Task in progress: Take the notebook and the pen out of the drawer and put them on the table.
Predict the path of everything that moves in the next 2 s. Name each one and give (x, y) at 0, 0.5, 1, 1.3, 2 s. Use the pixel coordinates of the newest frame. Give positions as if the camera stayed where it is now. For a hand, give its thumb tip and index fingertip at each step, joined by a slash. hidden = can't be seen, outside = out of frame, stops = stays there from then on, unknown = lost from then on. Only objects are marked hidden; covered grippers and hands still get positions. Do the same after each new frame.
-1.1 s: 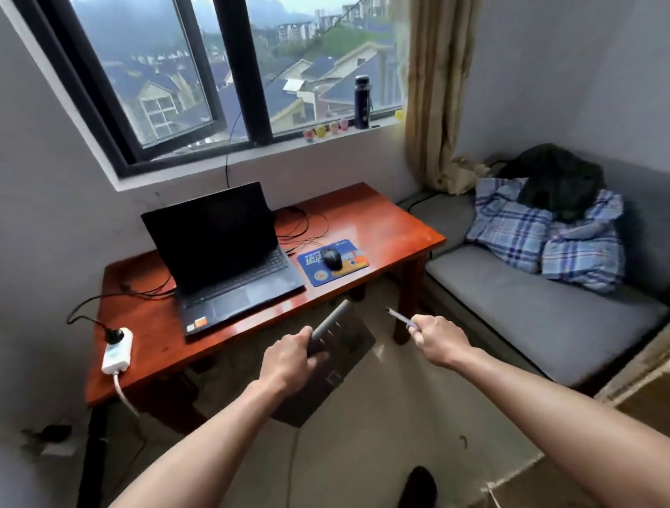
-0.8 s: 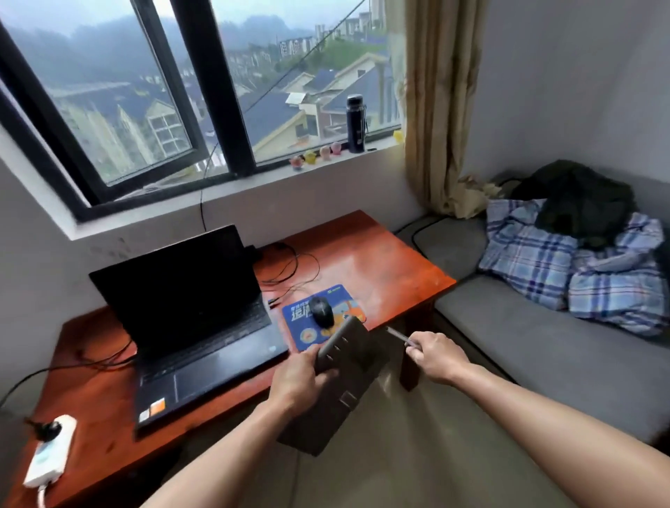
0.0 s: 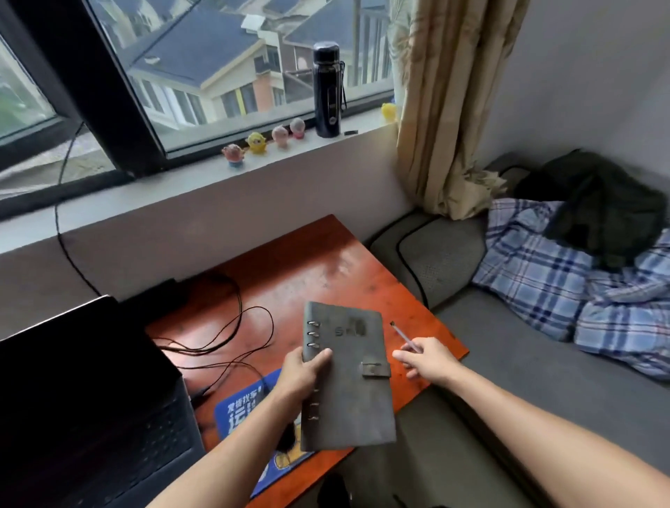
gray ring-bound notebook: (348, 376) (367, 358) (362, 353) stops
slim gray pen: (409, 341) (395, 322) (388, 314) (397, 329) (400, 335)
left hand: (330, 353)/(331, 355) (340, 378)/(331, 364) (364, 379)/(328, 359) (363, 376)/(327, 356) (364, 365)/(343, 363)
right hand: (394, 358)/(401, 356) (382, 340)/(384, 337) (385, 325)/(390, 325) (392, 332)/(396, 328) (395, 332)/(395, 324)

